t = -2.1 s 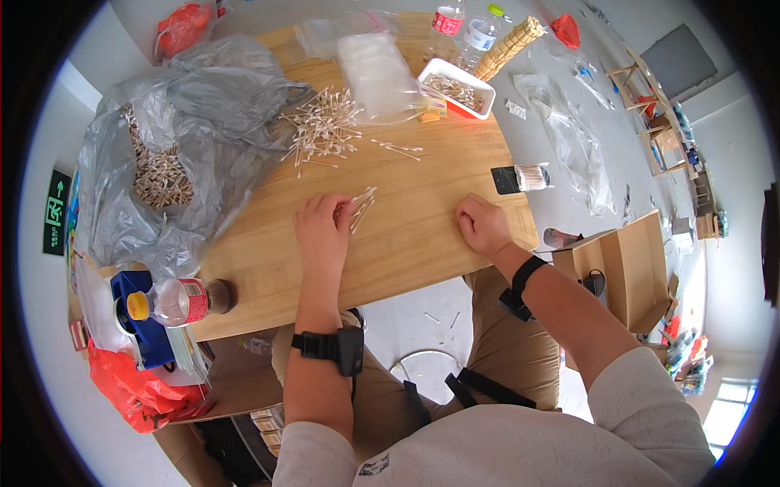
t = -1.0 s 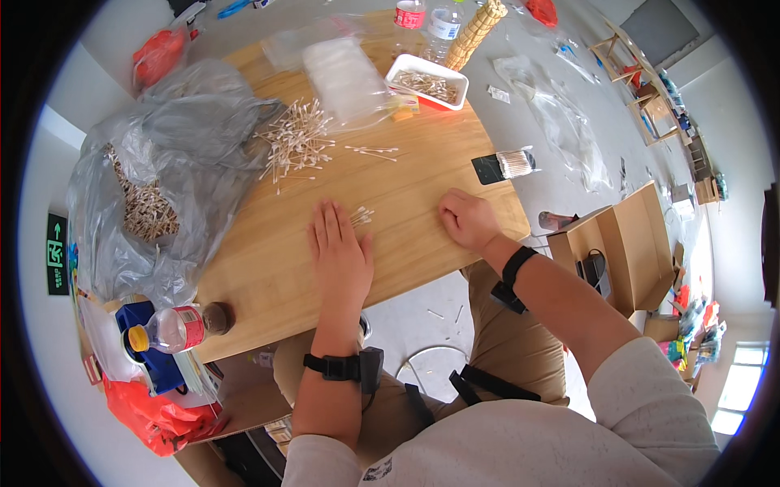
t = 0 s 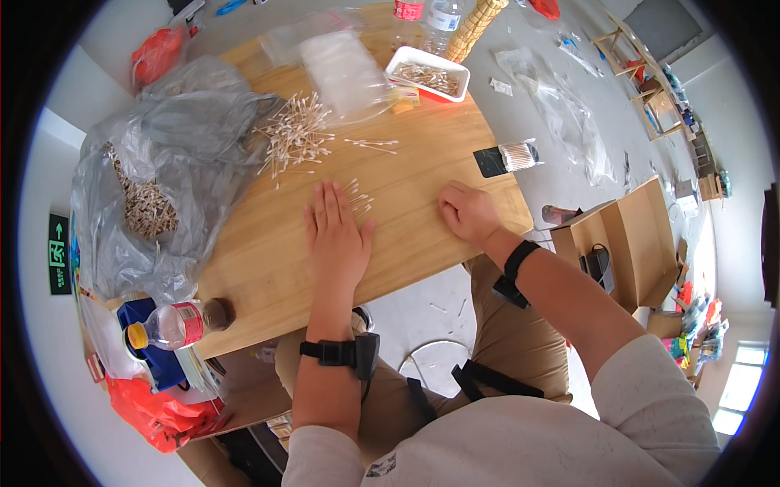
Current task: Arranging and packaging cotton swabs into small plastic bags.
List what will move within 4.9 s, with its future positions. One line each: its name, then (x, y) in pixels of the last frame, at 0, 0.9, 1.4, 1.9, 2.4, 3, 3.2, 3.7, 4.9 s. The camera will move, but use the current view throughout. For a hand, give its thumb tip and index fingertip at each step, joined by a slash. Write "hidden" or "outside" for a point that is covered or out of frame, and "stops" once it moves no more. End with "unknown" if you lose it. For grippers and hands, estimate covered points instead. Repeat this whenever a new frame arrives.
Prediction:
small bunch of cotton swabs: (358, 198) (345, 211) (345, 213) (338, 216) (346, 209) (345, 211) (346, 212) (346, 211) (355, 204)
left hand: (377, 221)/(344, 186) (318, 220)/(310, 203) (337, 215)/(331, 199) (331, 218)/(330, 210) (297, 214)/(321, 187) (302, 213)/(327, 177) (296, 216)/(323, 177) (269, 219)/(305, 178) (349, 205)/(347, 195)
right hand: (453, 204)/(452, 203) (455, 204)/(454, 206) (380, 234)/(359, 199) (368, 236)/(355, 190) (392, 175)/(372, 160) unknown

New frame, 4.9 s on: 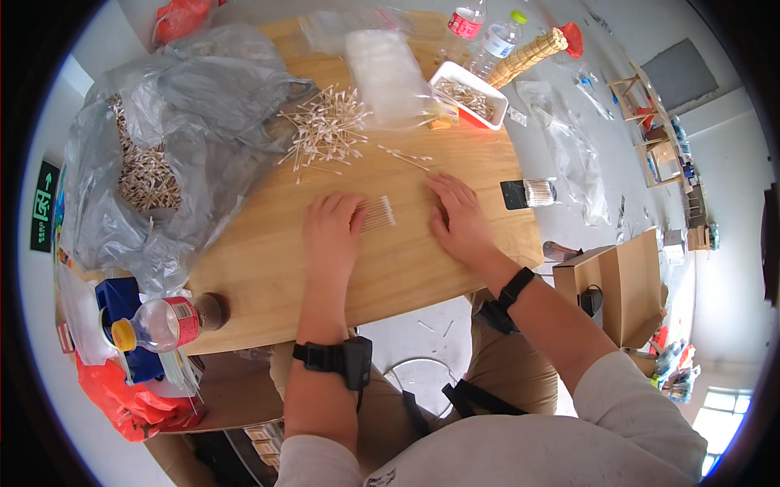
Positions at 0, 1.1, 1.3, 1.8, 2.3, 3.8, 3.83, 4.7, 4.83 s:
left hand: (368, 213)/(368, 202) (372, 221)/(370, 217) (373, 222)/(370, 217) (373, 222)/(369, 217) (372, 223)/(369, 215) (383, 224)/(354, 173) (384, 222)/(356, 173) (388, 233)/(383, 192) (388, 220)/(377, 189)
right hand: (448, 212)/(439, 183) (445, 213)/(436, 189) (445, 213)/(436, 189) (444, 213)/(436, 190) (442, 203)/(437, 182) (392, 183)/(390, 178) (398, 178)/(392, 175) (452, 179)/(427, 174) (444, 186)/(421, 182)

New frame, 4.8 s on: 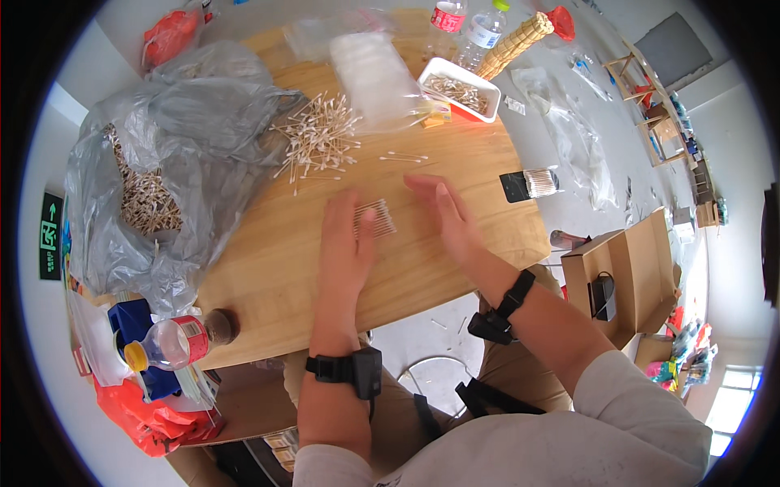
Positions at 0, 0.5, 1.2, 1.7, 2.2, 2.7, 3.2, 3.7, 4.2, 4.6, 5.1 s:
small bunch of cotton swabs: (377, 219) (371, 222) (371, 222) (380, 219) (381, 213) (372, 208) (366, 213) (449, 207) (501, 182) (505, 182) (509, 179)
small clear plastic bag of swabs: (541, 183) (541, 183) (541, 183) (541, 183) (541, 183) (541, 183) (541, 183) (522, 175) (523, 175) (511, 177) (511, 177)
left hand: (388, 224)/(374, 194) (330, 217)/(352, 180) (320, 219)/(347, 178) (407, 229)/(377, 193) (408, 234)/(376, 196) (403, 239)/(371, 198) (392, 238)/(369, 198) (469, 234)/(446, 193) (514, 207)/(496, 168) (520, 204)/(501, 165) (524, 201)/(505, 163)
right hand: (441, 185)/(418, 182) (409, 191)/(385, 174) (408, 195)/(384, 177) (421, 253)/(417, 218) (400, 283)/(396, 233) (392, 278)/(390, 227) (510, 220)/(501, 220) (545, 182)/(528, 183) (539, 167)/(528, 161) (528, 170)/(521, 165) (530, 168)/(519, 163)

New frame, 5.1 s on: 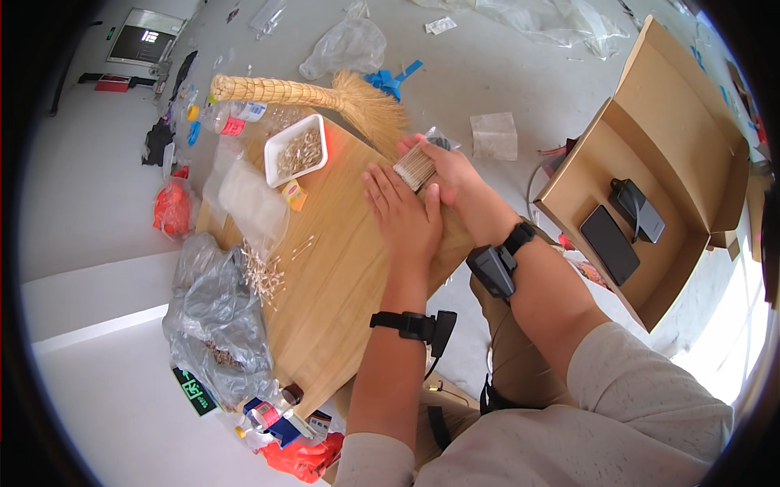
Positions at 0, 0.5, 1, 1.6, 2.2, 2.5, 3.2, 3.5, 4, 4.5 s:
small clear plastic bag of swabs: (419, 162) (416, 160) (415, 161) (417, 160) (426, 150) (438, 143) (426, 185) (357, 423) (296, 450) (326, 469)
left hand: (437, 185)/(392, 166) (354, 203)/(366, 168) unknown
right hand: (429, 137)/(421, 137) (434, 131)/(419, 130) (434, 133)/(416, 130) (432, 134)/(414, 131) (416, 153)/(422, 150) (436, 139)/(438, 138) (440, 195)/(421, 163) (372, 457)/(339, 422) unknown

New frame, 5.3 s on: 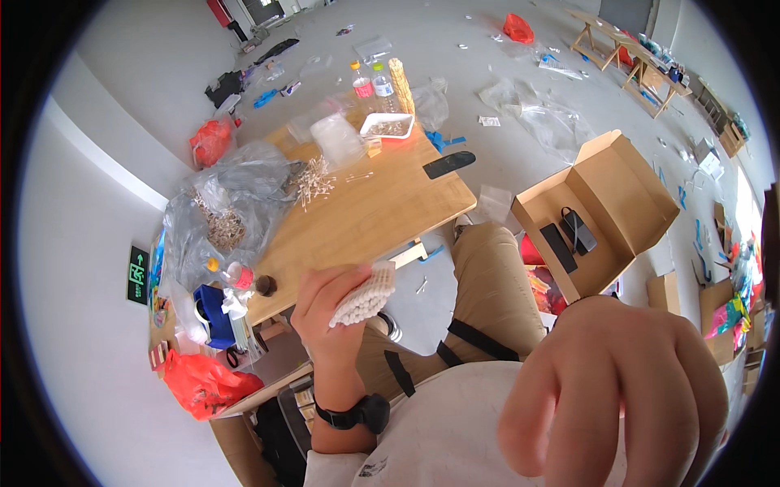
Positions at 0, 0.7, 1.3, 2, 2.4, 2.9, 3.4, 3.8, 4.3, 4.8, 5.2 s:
small clear plastic bag of swabs: (364, 296) (387, 276) (378, 263) (379, 258) (372, 255) (384, 261) (402, 274) (391, 289) (397, 295) (392, 293) (390, 298)
left hand: (392, 291)/(368, 272) (390, 291)/(386, 254) (390, 305)/(380, 257) (400, 304)/(386, 269) (403, 305)/(385, 277) (408, 296)/(391, 264) (416, 301)/(399, 267) (406, 296)/(372, 255) (416, 300)/(403, 274) (399, 293)/(396, 270) (400, 292)/(402, 270)
right hand: (711, 449)/outside (413, 287)/(384, 261) (423, 278)/(392, 265) (420, 290)/(402, 274) (415, 296)/(397, 279) (417, 281)/(401, 268) (426, 288)/(408, 274) (428, 296)/(418, 273) (422, 296)/(399, 277) (420, 304)/(388, 282) (423, 305)/(396, 290)

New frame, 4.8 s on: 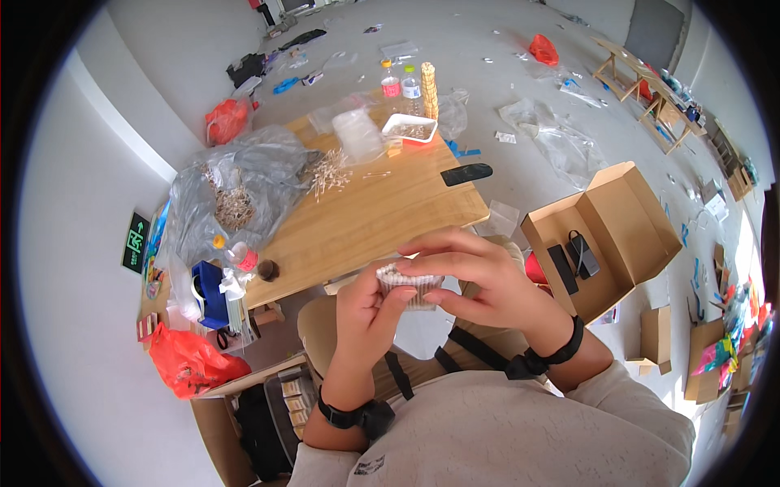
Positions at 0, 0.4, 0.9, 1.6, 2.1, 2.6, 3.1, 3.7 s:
small clear plastic bag of swabs: (411, 286) (407, 290) (416, 292) (419, 301) (419, 296) (420, 267) (405, 292) (408, 279)
left hand: (416, 287)/(415, 264) (417, 286)/(421, 265) (417, 288)/(421, 267) (420, 293)/(427, 277) (425, 286)/(430, 266) (328, 275)/(398, 247) (291, 323)/(360, 276) (328, 314)/(371, 253)
right hand: (437, 300)/(412, 273) (438, 301)/(417, 283) (432, 297)/(415, 267) (433, 308)/(406, 283) (431, 307)/(414, 284) (436, 267)/(420, 241) (421, 289)/(405, 263) (426, 284)/(411, 246)

